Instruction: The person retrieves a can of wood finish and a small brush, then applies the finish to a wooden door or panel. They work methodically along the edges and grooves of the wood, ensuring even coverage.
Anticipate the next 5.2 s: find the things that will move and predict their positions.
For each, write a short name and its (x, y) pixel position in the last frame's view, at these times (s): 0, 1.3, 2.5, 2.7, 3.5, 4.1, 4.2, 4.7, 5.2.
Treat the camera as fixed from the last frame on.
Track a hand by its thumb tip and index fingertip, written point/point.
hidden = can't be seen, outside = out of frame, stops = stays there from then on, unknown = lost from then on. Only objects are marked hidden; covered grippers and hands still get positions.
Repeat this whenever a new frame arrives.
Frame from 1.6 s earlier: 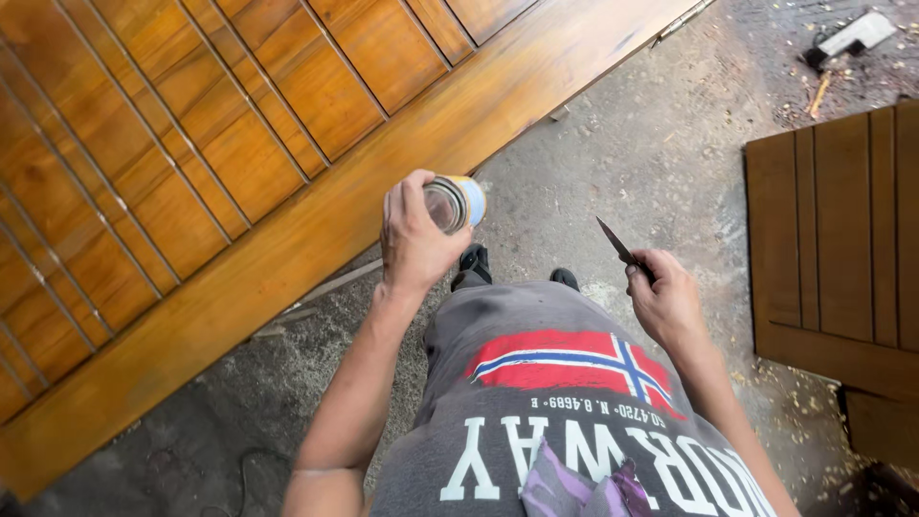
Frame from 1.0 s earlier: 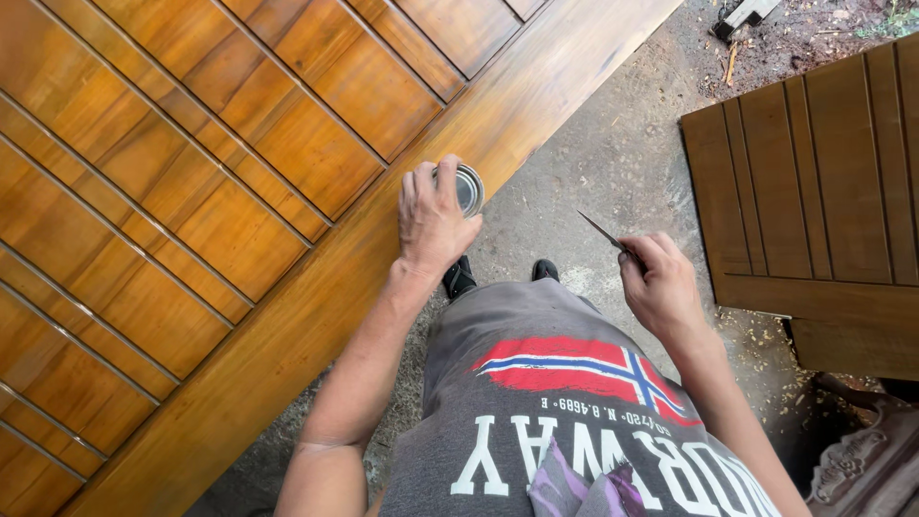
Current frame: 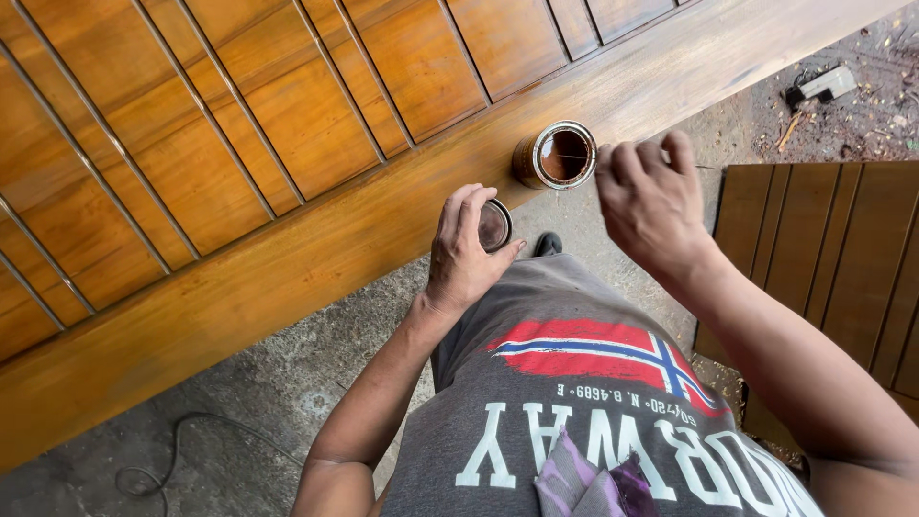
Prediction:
small yellow-labelled tin can: (557, 157) (632, 134) (660, 112) (661, 111) (665, 109) (664, 110) (663, 109) (670, 108) (660, 113)
round metal can lid: (488, 225) (655, 133) (682, 106) (681, 105) (683, 103) (680, 107) (678, 106) (683, 106) (669, 112)
thin pointed knife: (599, 159) (801, 106) (781, 89) (759, 100) (746, 108) (756, 116) (757, 116) (759, 112) (769, 98)
left hand: (520, 243)/(492, 190) (659, 153)/(660, 88) (686, 116)/(694, 64) (686, 115)/(694, 64) (688, 112)/(696, 62) (687, 115)/(692, 66) (685, 116)/(691, 67) (687, 115)/(694, 65) (674, 138)/(677, 70)
right hand: (618, 177)/(611, 147) (811, 122)/(809, 105) (787, 112)/(782, 92) (779, 117)/(773, 100) (769, 121)/(762, 105) (767, 139)/(763, 114) (767, 138)/(763, 114) (781, 124)/(773, 110) (783, 116)/(778, 100)

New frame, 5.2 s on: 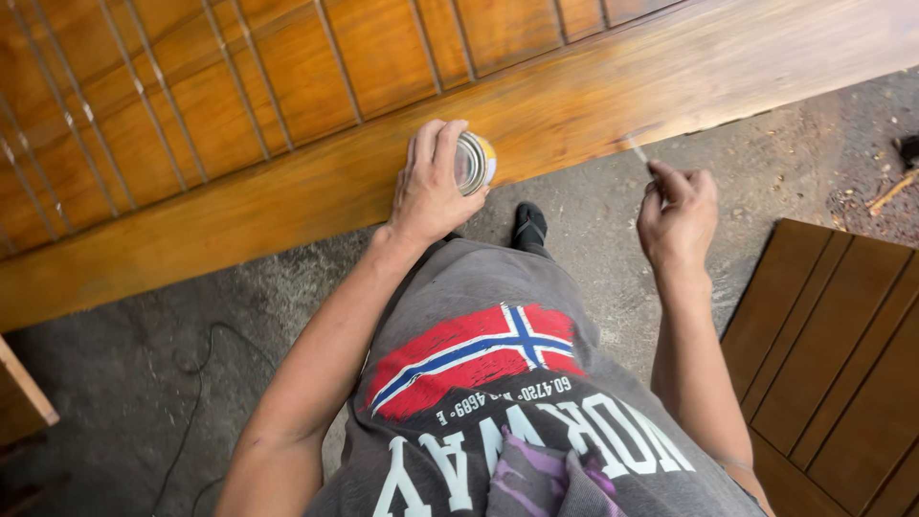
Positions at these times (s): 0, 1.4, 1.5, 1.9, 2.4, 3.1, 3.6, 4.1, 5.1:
small yellow-labelled tin can: (478, 161) (489, 299) (498, 344) (494, 334) (497, 225) stops
round metal can lid: (464, 164) (486, 309) (494, 354) (489, 344) (498, 224) (458, 249) (446, 267) (427, 254) (364, 211)
thin pointed knife: (646, 162) (539, 267) (533, 274) (509, 306) (524, 224) (510, 222) (509, 219) (503, 249) (498, 216)
left hand: (483, 190)/(460, 123) (490, 332)/(489, 305) (496, 363)/(495, 336) (500, 354)/(480, 325) (509, 231)/(499, 211) (473, 245)/(452, 231) (464, 262)/(439, 256) unknown
right hand: (658, 185)/(656, 167) (538, 287)/(533, 266) (530, 308)/(527, 286) (516, 315)/(508, 300) (529, 222)/(521, 218) (507, 229)/(512, 224) (516, 224)/(511, 217) (510, 249)/(506, 254) (511, 218)/(500, 222)

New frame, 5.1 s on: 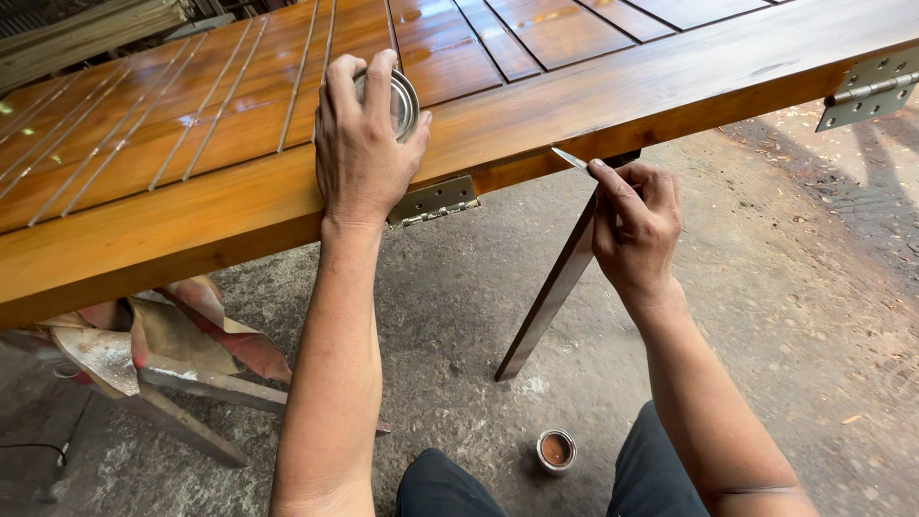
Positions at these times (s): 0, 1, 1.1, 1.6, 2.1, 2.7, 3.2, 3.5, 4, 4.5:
thin pointed knife: (589, 169) (570, 182) (550, 187) (565, 176) (644, 201) (654, 179) (656, 180) (660, 181) (638, 184) (646, 178)
right hand: (608, 191)/(595, 163) (570, 209)/(573, 175) (561, 210)/(563, 176) (567, 205)/(566, 172) (644, 223)/(646, 192) (646, 202)/(659, 170) (648, 201)/(655, 172) (653, 199)/(662, 170) (638, 202)/(646, 174) (646, 200)/(652, 170)

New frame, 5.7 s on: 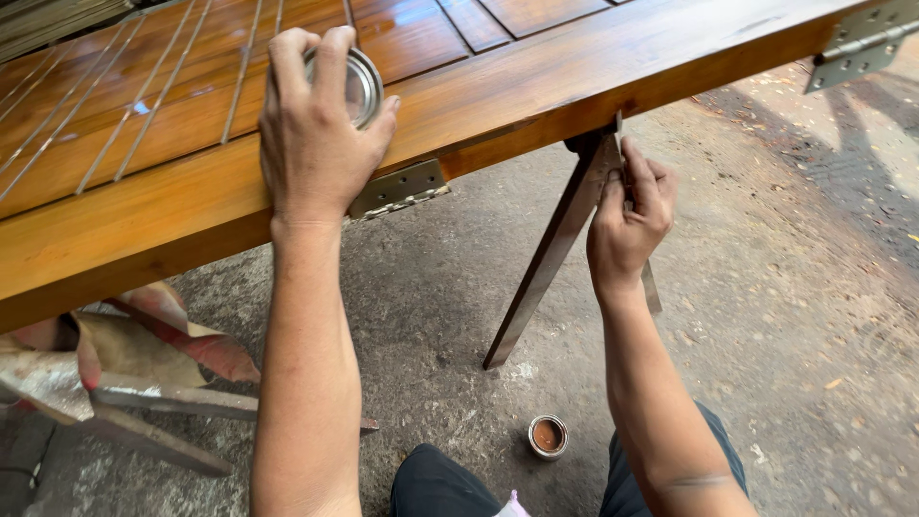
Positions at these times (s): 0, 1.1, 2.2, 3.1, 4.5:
thin pointed knife: (622, 149) (547, 160) (516, 168) (503, 164) (506, 163)
right hand: (615, 178)/(620, 145) (552, 184)/(553, 152) (512, 193)/(514, 164) (523, 185)/(505, 160) (503, 192)/(502, 161)

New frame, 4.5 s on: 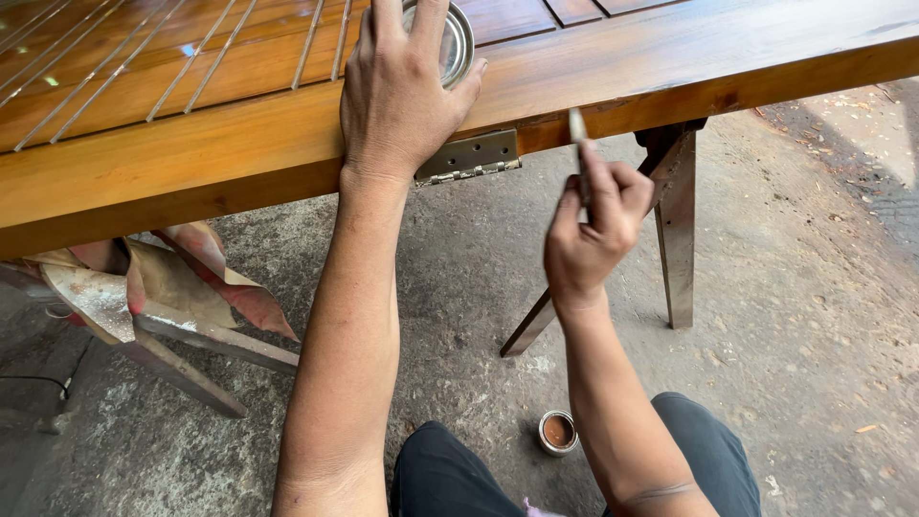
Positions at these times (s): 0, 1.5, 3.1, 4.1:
round metal can lid: (437, 43) (442, 46) hidden (556, 439)
thin pointed knife: (580, 148) (565, 144) (615, 326) (618, 376)
left hand: (483, 63)/outside (483, 60)/outside (482, 279)/(441, 232) (559, 462)/(563, 415)
right hand: (569, 178)/(578, 144) (568, 177)/(564, 138) (626, 342)/(619, 326) (617, 381)/(610, 364)

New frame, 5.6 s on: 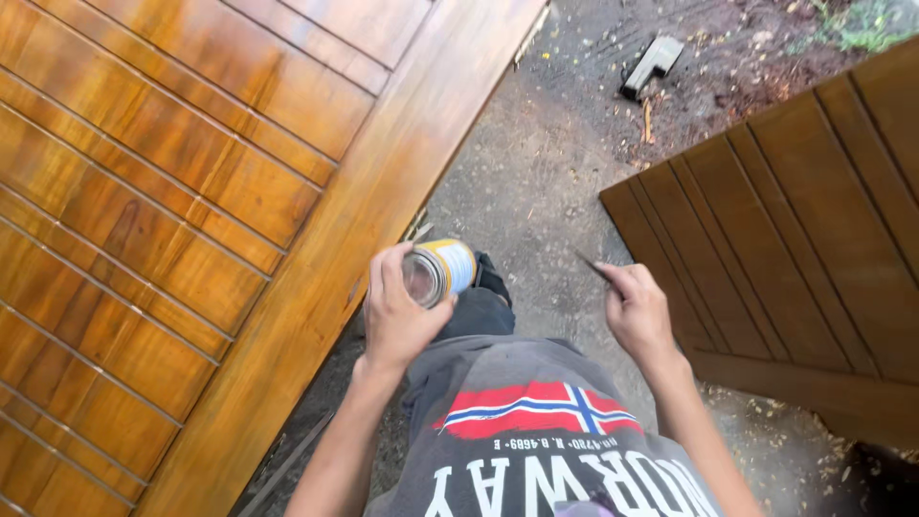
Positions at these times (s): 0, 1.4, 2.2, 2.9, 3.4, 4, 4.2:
small yellow-labelled tin can: (447, 269) (484, 23) stops
round metal can lid: (422, 279) (470, 33) stops
thin pointed knife: (603, 273) outside outside outside outside outside outside
left hand: (450, 294)/(406, 242) (494, 54)/(447, 2) (495, 58)/outside stops
right hand: (614, 286)/(603, 266) outside outside outside outside outside outside

